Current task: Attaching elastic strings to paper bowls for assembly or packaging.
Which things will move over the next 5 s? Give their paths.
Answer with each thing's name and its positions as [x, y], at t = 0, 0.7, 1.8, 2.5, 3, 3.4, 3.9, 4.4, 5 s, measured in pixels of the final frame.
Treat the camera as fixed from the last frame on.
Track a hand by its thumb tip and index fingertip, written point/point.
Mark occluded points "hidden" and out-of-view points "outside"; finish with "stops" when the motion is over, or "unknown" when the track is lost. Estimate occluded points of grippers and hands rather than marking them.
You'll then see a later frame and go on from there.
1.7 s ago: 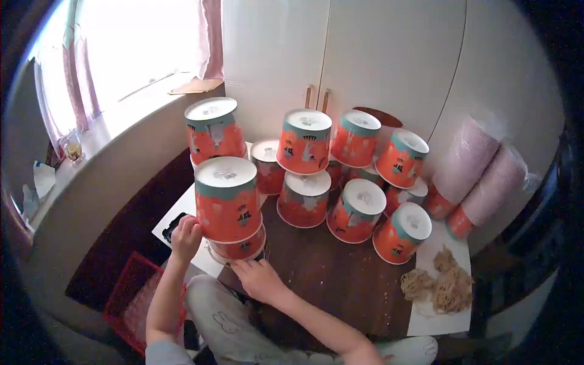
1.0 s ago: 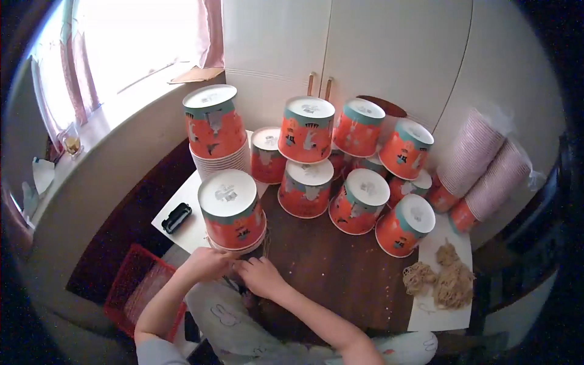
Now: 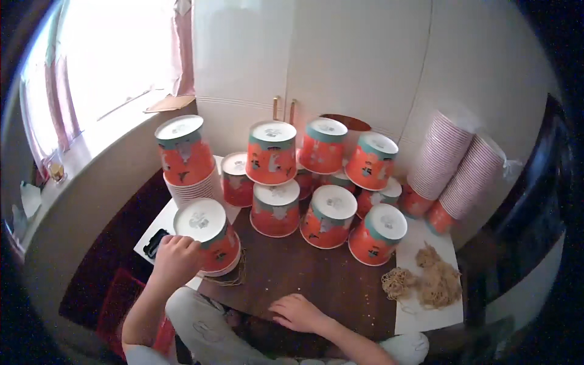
orange and teal paper bowl: [272, 153] [282, 152] [336, 263] [346, 298] [320, 314] [327, 315] [332, 302] [345, 304] [348, 282]
left hand: [201, 255]/[199, 250] [276, 152]/[277, 140] [288, 254]/[288, 252] [289, 310]/[300, 300] [338, 297]/[348, 289] [341, 302]/[344, 296] [345, 301]/[348, 292] [312, 244]/[311, 241] [297, 260]/[298, 255]
right hand: [272, 317]/[268, 307] [292, 327]/[288, 317] [385, 269]/[384, 255] [383, 272]/[391, 264] [354, 306]/[355, 307] [355, 306]/[357, 308] [355, 305]/[356, 309] [368, 280]/[364, 271] [383, 267]/[384, 261]

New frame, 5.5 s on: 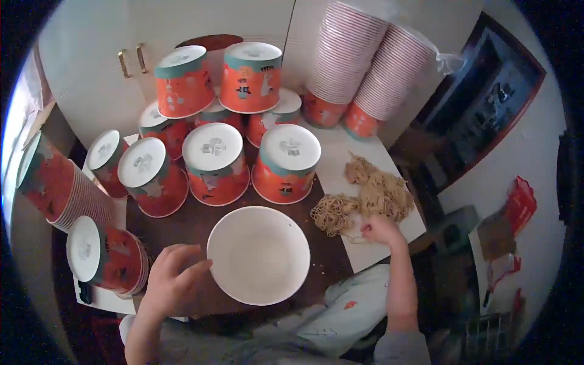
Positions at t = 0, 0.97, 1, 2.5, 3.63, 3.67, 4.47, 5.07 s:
piece of tan string: [356, 239] [288, 254] [279, 257] [248, 266] [297, 257] [297, 257] [217, 284] [234, 279]
left hand: [199, 284]/[207, 261] [235, 290]/[234, 279] [236, 291]/[236, 279] [205, 273]/[199, 266] [225, 292]/[220, 284] [224, 291]/[220, 283] [175, 292]/[175, 292] [231, 284]/[234, 272]
right hand: [361, 238]/[362, 235] [295, 239]/[290, 232] [285, 243]/[279, 235] [243, 265]/[241, 260] [235, 283]/[235, 279] [235, 283]/[236, 279] [257, 280]/[250, 266] [257, 274]/[241, 284]

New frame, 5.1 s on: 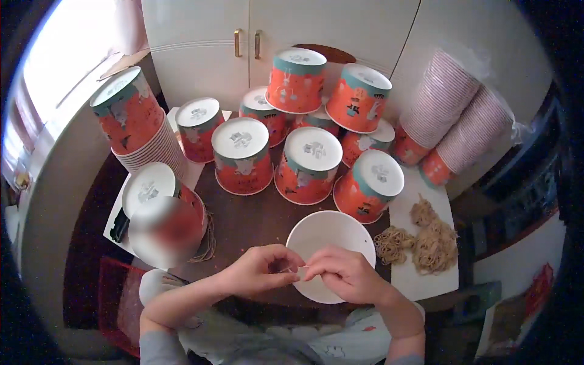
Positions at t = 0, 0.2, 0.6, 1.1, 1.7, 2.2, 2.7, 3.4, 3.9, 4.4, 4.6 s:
piece of tan string: [300, 271] [301, 268] [299, 266] [287, 278] [292, 271] [290, 273] [295, 272] stops
left hand: [295, 274]/[301, 265] [295, 274]/[297, 270] [291, 269]/[291, 268] [288, 266]/[284, 261] [292, 277]/[289, 255] [286, 268]/[281, 250] [291, 280]/[285, 273] [280, 276]/[284, 267] [286, 273]/[287, 265] [288, 275]/[290, 272] [290, 273]/[294, 276]
right hand: [326, 272]/[309, 277] [319, 273]/[306, 270] [306, 273]/[306, 268] [291, 293]/[293, 287] [293, 281]/[297, 260] [296, 276]/[303, 257] [298, 274]/[307, 246] [297, 274]/[304, 252] [297, 274]/[304, 255] [299, 273]/[304, 255] [299, 279]/[303, 264]

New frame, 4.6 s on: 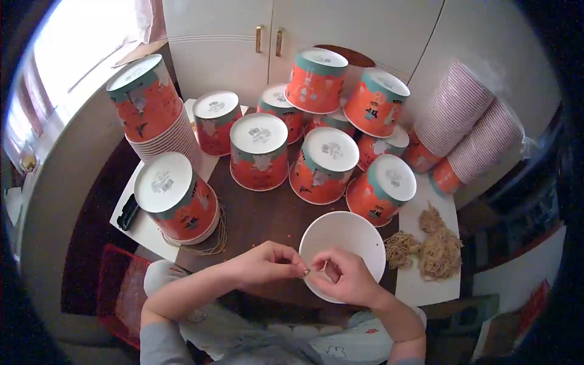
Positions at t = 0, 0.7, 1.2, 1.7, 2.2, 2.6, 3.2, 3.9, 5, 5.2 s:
piece of tan string: [308, 271] [306, 270] [305, 264] [307, 270] [307, 267] [303, 268] [307, 270] [309, 289] [316, 293] [322, 296]
left hand: [303, 270]/[306, 273] [300, 276]/[305, 270] [297, 260]/[297, 257] [300, 279]/[300, 270] [300, 268]/[301, 265] [298, 263]/[299, 258] [297, 274]/[303, 264] [293, 288]/[296, 282] [292, 287]/[294, 283] [287, 289]/[291, 285]
right hand: [311, 277]/[316, 262] [312, 270]/[317, 265] [312, 272]/[313, 266] [314, 271]/[315, 266] [311, 270]/[313, 265] [310, 273]/[311, 269] [313, 278]/[313, 276] [313, 288]/[317, 263] [320, 290]/[330, 267] [333, 294]/[341, 271]

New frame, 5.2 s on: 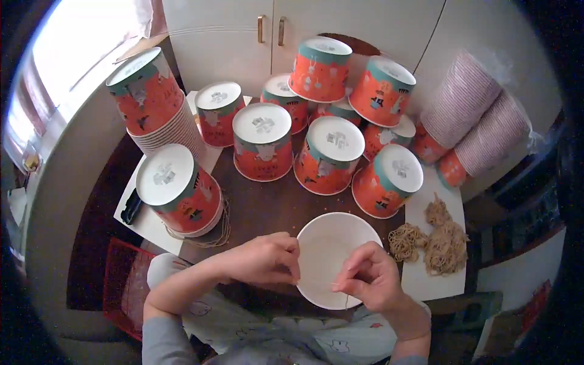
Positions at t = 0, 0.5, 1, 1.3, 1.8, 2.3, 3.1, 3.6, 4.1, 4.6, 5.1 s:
orange and teal paper bowl: [338, 260] [337, 259] [337, 256] [311, 259] [288, 278] [346, 245] [348, 245] [343, 243] stops
piece of tan string: [327, 290] [345, 293] [402, 291] [394, 264] [393, 220] [423, 242] [383, 229] [378, 243] [325, 254] [377, 239] [370, 241]
left hand: [291, 283]/[295, 278] [290, 281]/[301, 275] [284, 257]/[292, 251] [320, 315]/[338, 296] [267, 248]/[268, 219] [331, 214]/[331, 202] [316, 251]/[311, 244] [305, 272]/[308, 264] [304, 261]/[306, 252] [288, 243]/[288, 237] [285, 248]/[290, 239]
right hand: [337, 289]/[346, 264] [348, 289]/[352, 261] [505, 283]/[503, 272] [485, 261]/[470, 223] [447, 237]/[426, 198] [462, 227]/[440, 192] [370, 245]/[374, 221] [321, 272]/[320, 253] [325, 258]/[326, 253] [319, 253]/[320, 249] [307, 253]/[308, 251]

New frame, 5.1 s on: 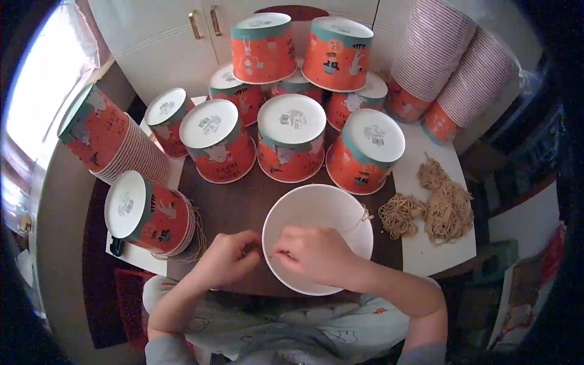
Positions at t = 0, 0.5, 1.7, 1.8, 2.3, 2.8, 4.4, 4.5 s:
piece of tan string: [351, 229] [352, 229] [264, 258] [260, 259] [294, 264] [288, 266] [333, 232] [331, 229]
left hand: [257, 253]/[262, 241] [260, 261]/[262, 249] [239, 259]/[239, 253] [228, 259]/[228, 256] [261, 256]/[266, 252] [279, 271]/[283, 259] [267, 265]/[264, 255] [268, 267]/[263, 255]
right hand: [281, 255]/[282, 252] [280, 254]/[281, 251] [290, 260]/[290, 251] [296, 261]/[295, 251] [302, 279]/[290, 277] [304, 269]/[294, 270] [281, 285]/[276, 273] [280, 279]/[276, 262]

